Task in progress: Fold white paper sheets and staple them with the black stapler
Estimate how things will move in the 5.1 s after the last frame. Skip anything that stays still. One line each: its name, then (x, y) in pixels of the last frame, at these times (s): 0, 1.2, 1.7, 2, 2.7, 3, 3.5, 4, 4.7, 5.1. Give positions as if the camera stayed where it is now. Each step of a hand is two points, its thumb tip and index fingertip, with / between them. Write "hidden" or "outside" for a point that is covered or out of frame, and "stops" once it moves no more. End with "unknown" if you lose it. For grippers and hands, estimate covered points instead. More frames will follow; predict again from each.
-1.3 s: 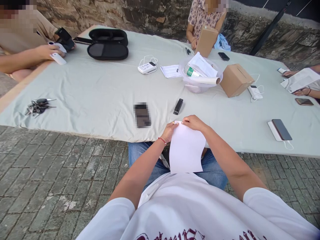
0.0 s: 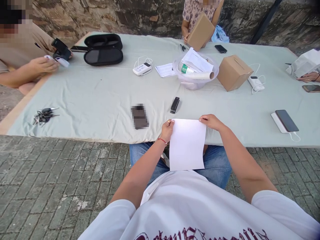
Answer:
stack of white paper sheets: (187, 144) (187, 132) stops
left hand: (175, 120)/(172, 126) (168, 114)/(167, 119) (168, 115)/(168, 119) (168, 115)/(169, 120) (168, 115)/(169, 120) (168, 115)/(168, 120) (169, 115)/(168, 121) (173, 117)/(168, 122) stops

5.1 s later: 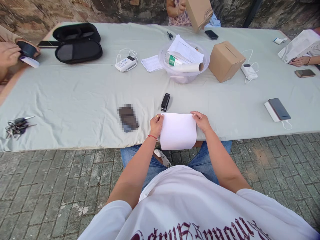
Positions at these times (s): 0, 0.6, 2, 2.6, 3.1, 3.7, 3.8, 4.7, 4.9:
left hand: (164, 115)/(159, 122) (164, 116)/(160, 122) (165, 117)/(165, 115) stops

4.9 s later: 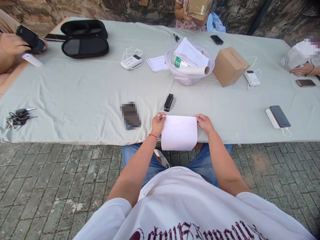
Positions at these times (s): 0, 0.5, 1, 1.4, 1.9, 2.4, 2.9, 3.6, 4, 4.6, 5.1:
left hand: (166, 117)/(166, 116) (166, 117)/(166, 116) (166, 117)/(165, 115) (170, 118)/(167, 117) (168, 110)/(163, 108) (167, 109)/(163, 108) (168, 109)/(165, 108) (168, 110)/(163, 107) stops
right hand: (196, 118)/(193, 118) (196, 117)/(196, 119) (196, 118)/(196, 119) (195, 118)/(195, 119) (192, 112)/(192, 114) (192, 112)/(192, 113) (195, 111)/(195, 113) (194, 107)/(194, 106) (164, 94)/(163, 88) (159, 95)/(159, 92) (158, 96)/(157, 93)

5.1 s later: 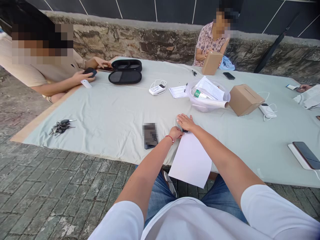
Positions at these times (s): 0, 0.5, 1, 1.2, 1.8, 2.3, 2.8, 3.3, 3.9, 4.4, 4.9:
stack of white paper sheets: (191, 160) (190, 160) (190, 160) (190, 160) (189, 160) (189, 161) (193, 159) (196, 160) (205, 167) (212, 163) (203, 170)
left hand: (185, 134)/(180, 129) (186, 134)/(180, 130) (186, 134)/(180, 130) (185, 134)/(180, 130) (185, 135)/(180, 130) (184, 136)/(181, 132) (184, 145)/(180, 141) (184, 149)/(180, 144) (193, 166)/(191, 164) (186, 163)/(185, 162) (187, 165)/(183, 161)
right hand: (178, 120)/(176, 117) (177, 121)/(176, 118) (178, 120)/(176, 118) (178, 120)/(176, 118) (178, 120)/(176, 119) (179, 120)/(177, 119) (207, 125)/(202, 123) (214, 181)/(212, 173) (223, 175)/(221, 177) (242, 177)/(242, 174) (222, 179)/(218, 174)

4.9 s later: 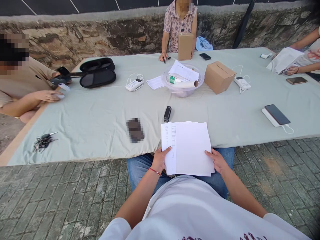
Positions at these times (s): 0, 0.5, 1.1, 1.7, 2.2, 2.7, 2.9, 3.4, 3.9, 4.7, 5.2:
left hand: (172, 147)/(169, 145) (169, 147)/(170, 148) (172, 158)/(173, 157) (167, 153)/(169, 153) (166, 155)/(173, 153) (169, 154)/(172, 152) (167, 152)/(172, 153) (171, 157)/(172, 152) (173, 157)/(173, 153) (142, 126)/(128, 123) (141, 127)/(129, 124)
right hand: (204, 152)/(203, 148) (204, 152)/(203, 150) (210, 151)/(209, 148) (201, 151)/(201, 148) (209, 150)/(210, 145) (206, 148)/(206, 145) (205, 150)/(205, 148) (210, 148)/(210, 144) (200, 148)/(201, 149) (196, 155)/(194, 154) (199, 155)/(197, 154)

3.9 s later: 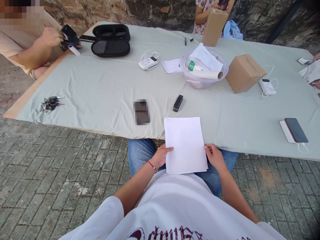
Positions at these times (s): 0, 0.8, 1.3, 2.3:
left hand: (175, 149)/(176, 144) (149, 110)/(136, 104) (148, 110)/(136, 105) (170, 147)/(172, 148)
right hand: (204, 146)/(204, 147) (198, 152)/(196, 150) (202, 153)/(199, 151) (196, 148)/(194, 145)

